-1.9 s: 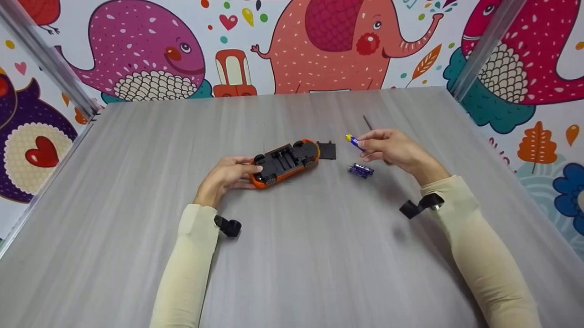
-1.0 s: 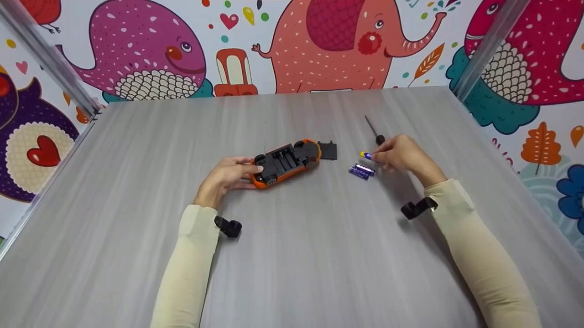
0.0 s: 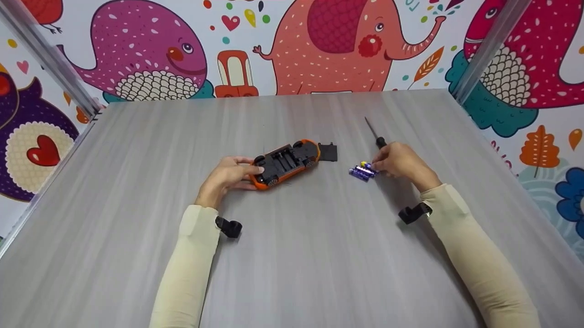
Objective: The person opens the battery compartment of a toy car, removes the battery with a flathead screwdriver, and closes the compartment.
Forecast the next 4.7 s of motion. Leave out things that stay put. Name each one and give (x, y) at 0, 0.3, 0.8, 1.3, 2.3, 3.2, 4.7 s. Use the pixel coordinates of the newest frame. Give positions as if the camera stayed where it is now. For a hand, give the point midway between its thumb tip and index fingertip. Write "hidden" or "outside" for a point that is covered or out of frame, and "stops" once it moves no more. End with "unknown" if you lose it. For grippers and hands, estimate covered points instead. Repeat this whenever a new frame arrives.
orange toy car: (285, 164) (283, 164) (274, 163) stops
black battery compartment cover: (328, 152) (328, 152) (328, 152) (328, 152) (325, 152) (322, 151) (275, 154)
left hand: (260, 170) (258, 171) (252, 178) (254, 183) (263, 178) stops
right hand: (373, 171) (367, 166) (358, 158) (343, 151) (331, 150) (328, 146) (280, 147)

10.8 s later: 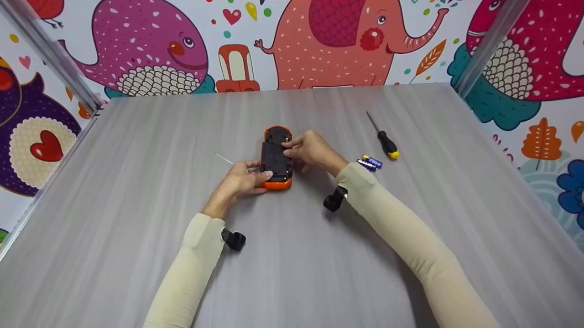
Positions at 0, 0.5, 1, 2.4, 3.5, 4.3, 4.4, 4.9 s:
orange toy car: (276, 159) (277, 158) (276, 157) (269, 133) (278, 130) (287, 124) (288, 127) (279, 130)
black battery compartment cover: (275, 156) (277, 157) (276, 156) (269, 133) hidden hidden hidden hidden
left hand: (266, 173) (266, 175) (268, 175) (256, 151) (274, 152) (282, 153) (278, 154) (262, 140)
right hand: (283, 155) (285, 155) (288, 153) (292, 131) (288, 119) (295, 119) stops

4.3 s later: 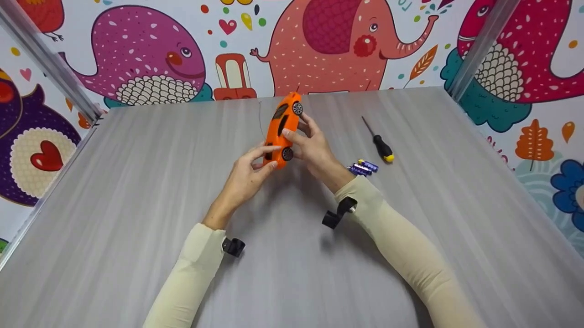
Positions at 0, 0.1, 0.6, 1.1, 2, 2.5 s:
orange toy car: (283, 130) (284, 133) (275, 136) (273, 140) (272, 144) (268, 147)
left hand: (278, 158) (274, 159) (259, 146) (263, 150) stops
right hand: (291, 125) (292, 125) (290, 128) (286, 132) (284, 139) (281, 143)

